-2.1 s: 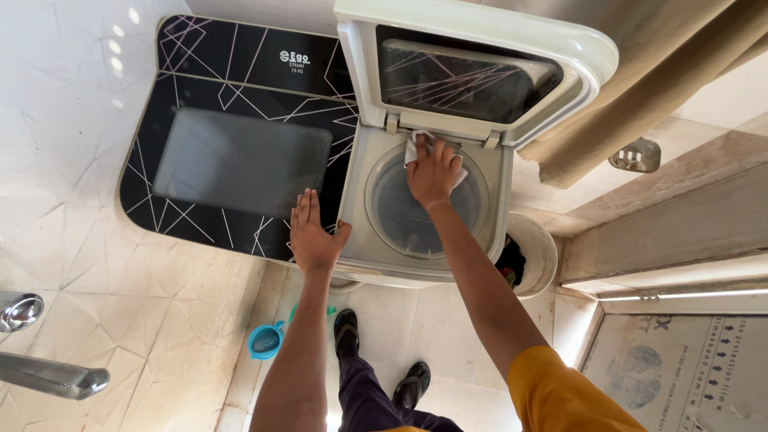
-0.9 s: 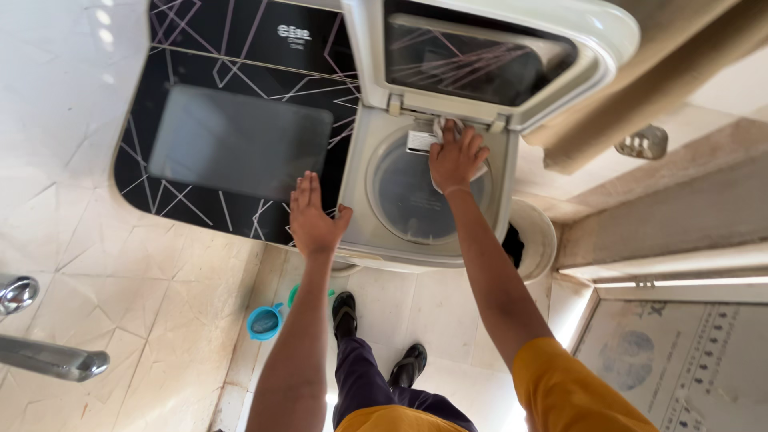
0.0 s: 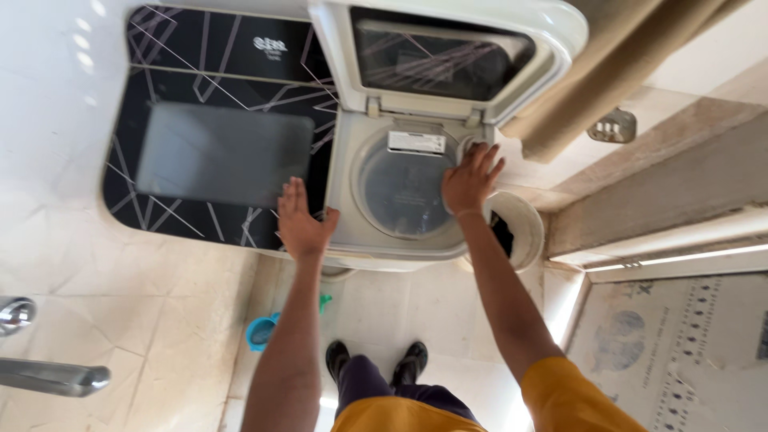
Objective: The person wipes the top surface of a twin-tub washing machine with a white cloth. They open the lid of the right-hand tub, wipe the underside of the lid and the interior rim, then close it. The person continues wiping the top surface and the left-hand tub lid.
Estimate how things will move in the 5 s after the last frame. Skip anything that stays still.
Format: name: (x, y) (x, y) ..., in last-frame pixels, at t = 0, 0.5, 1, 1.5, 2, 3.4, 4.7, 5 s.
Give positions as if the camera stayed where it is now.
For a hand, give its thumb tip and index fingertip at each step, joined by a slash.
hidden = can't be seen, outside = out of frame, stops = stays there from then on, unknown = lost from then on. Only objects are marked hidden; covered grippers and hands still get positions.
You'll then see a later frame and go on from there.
white cloth: (470, 156) (464, 181) (340, 215) (351, 157) (339, 228) (366, 260) (446, 271) (445, 267)
left hand: (325, 208)/(298, 180) (319, 209)/(291, 179) (303, 206)/(291, 184) (299, 205)/(290, 183) stops
right hand: (452, 168)/(476, 146) (451, 198)/(474, 175) (345, 235)/(340, 213) (338, 149)/(344, 125) (326, 245)/(327, 228) (360, 259)/(363, 251) (452, 265)/(456, 254) (460, 251)/(466, 242)

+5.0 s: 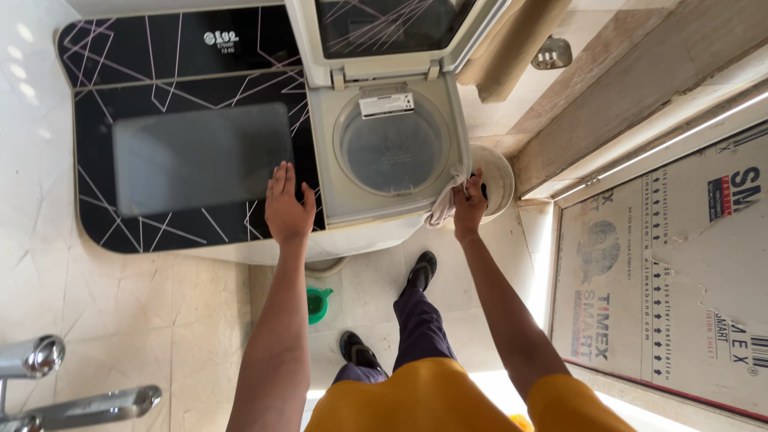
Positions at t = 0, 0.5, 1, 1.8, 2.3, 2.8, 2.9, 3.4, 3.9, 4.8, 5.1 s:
white cloth: (445, 203) (459, 151) (452, 102) (451, 106) (456, 158) (457, 139) (455, 129) (451, 94) (456, 129) (446, 94) (447, 99)
right hand: (454, 183)/(457, 175) (453, 154)/(470, 134) (447, 114)/(459, 90) (445, 117)/(459, 93) (451, 163)/(468, 145) (452, 146)/(467, 127) (451, 136)/(466, 115) (445, 101)/(457, 81) (451, 139)/(465, 111) (437, 107)/(452, 78) (439, 116)/(452, 86)

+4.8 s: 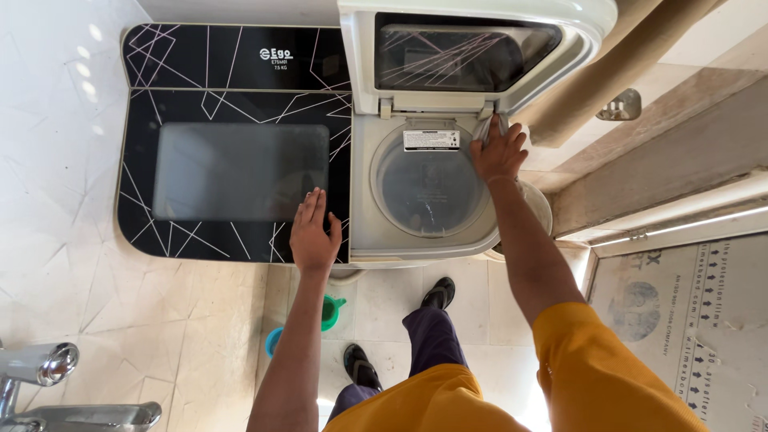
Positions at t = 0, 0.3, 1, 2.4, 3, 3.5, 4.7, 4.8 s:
white cloth: (490, 132) (491, 137) (422, 227) (314, 203) (296, 142) (221, 177) (204, 80) (183, 72)
left hand: (327, 214)/(321, 192) (327, 216)/(321, 193) (327, 215)/(319, 194) (249, 215)/(241, 202) (192, 233)/(173, 226) (167, 236)/(138, 250) (170, 248)/(176, 250) (172, 246)/(175, 248)
right hand: (478, 144)/(499, 117) (479, 154)/(498, 124) (419, 233)/(436, 207) (327, 197)/(294, 197) (285, 155)/(284, 147) (203, 199)/(192, 166) (180, 90)/(193, 49) (156, 81)/(164, 37)

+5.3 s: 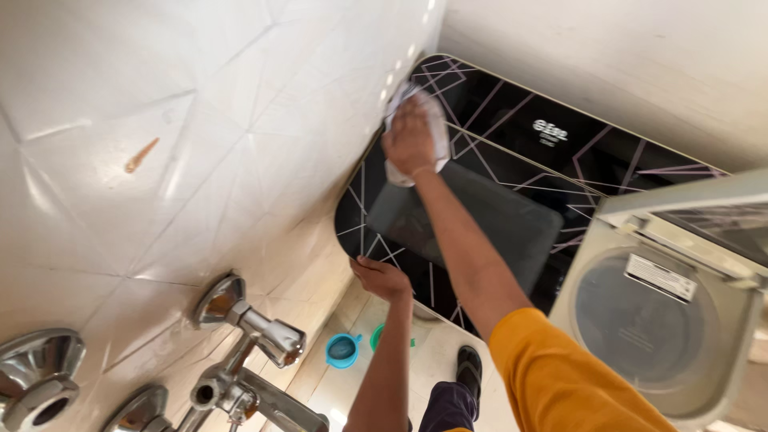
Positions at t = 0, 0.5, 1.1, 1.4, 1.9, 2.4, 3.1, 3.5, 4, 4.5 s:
white cloth: (416, 132) (372, 227) (519, 171) (510, 111) (418, 110) (395, 171) (512, 205) (378, 186) (349, 261) (461, 346)
left hand: (360, 258)/(351, 256) (350, 257)/(348, 253) (358, 258)/(352, 257) (366, 261)/(356, 260) (355, 259)/(349, 256) (347, 265)/(336, 261) (351, 263)/(343, 263) (342, 263)/(333, 258) (329, 307)/(330, 292) (382, 336)/(378, 320)
right hand: (386, 132)/(402, 106) (364, 242)/(349, 219) (522, 151)/(560, 128) (518, 78)/(560, 67) (387, 101)/(403, 72) (358, 175)/(372, 142) (496, 190)/(532, 181) (356, 190)/(364, 161) (340, 274)/(328, 246) (454, 370)/(450, 337)

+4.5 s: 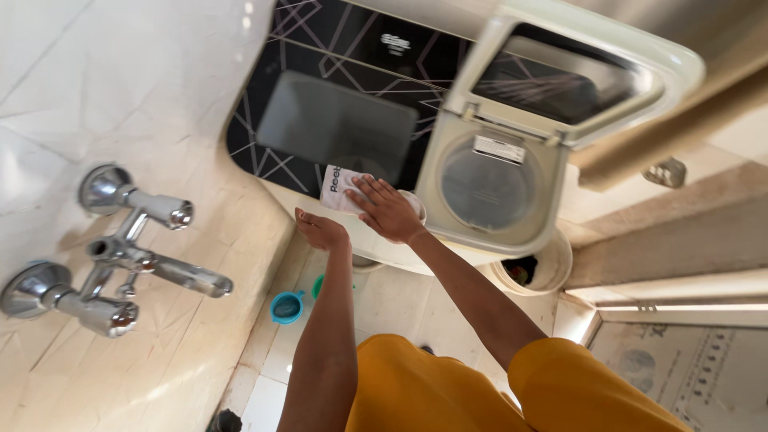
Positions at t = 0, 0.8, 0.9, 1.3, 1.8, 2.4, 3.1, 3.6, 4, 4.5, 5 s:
white cloth: (360, 196) (545, 155) (514, 179) (493, 190) (512, 161) (479, 170) (439, 158) (441, 142) (450, 124) (418, 211) (494, 225)
left hand: (300, 216)/(298, 210) (363, 234)/(353, 232) (376, 231)/(364, 224) (401, 178)/(394, 160) (406, 132)/(396, 115) (404, 134)/(395, 116) stops
right hand: (359, 216)/(349, 190) (550, 181)/(542, 156) (520, 206)/(520, 186) (484, 208)/(499, 186) (505, 159)/(531, 154) (470, 177)/(487, 159) (425, 169)/(435, 144) (430, 152)/(440, 126) (438, 132)/(446, 108) (420, 222)/(410, 205) (492, 241)/(493, 220)

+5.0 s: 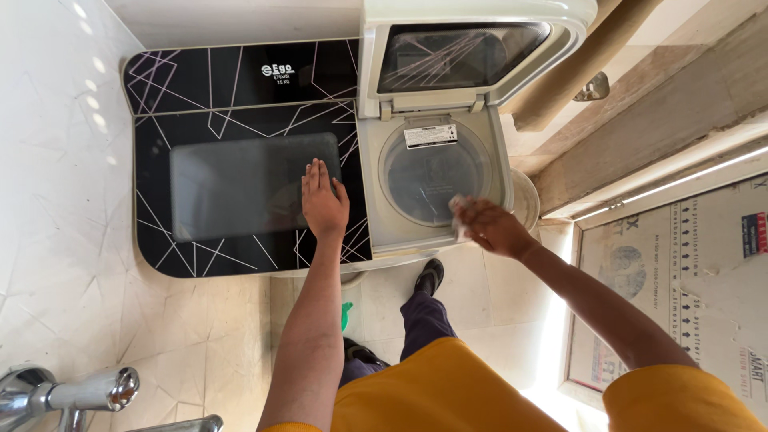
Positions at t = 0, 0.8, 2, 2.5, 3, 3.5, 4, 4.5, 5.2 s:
white cloth: (461, 214) (467, 133) (544, 80) (556, 86) (560, 139) (528, 183) (523, 199) (515, 200) (496, 182)
small hinged washing machine spin tub lid with window: (463, 56) (463, 56) (458, 84) (462, 101) (459, 136) (448, 170) (447, 176) (444, 177) (454, 176)
left hand: (332, 179)/(320, 162) (328, 180)/(317, 162) (409, 56)/(374, 42) (410, 111)/(392, 98) (378, 127)/(380, 118) (400, 218)/(373, 217) (402, 236)/(373, 228) (408, 239)/(380, 227) (389, 232)/(370, 219)
right hand: (466, 230)/(458, 208) (462, 141)/(472, 117) (536, 97)/(561, 59) (588, 70)/(586, 56) (566, 109)/(556, 116) (532, 168)/(525, 158) (527, 186)/(524, 174) (517, 189)/(517, 179) (494, 165)/(495, 143)

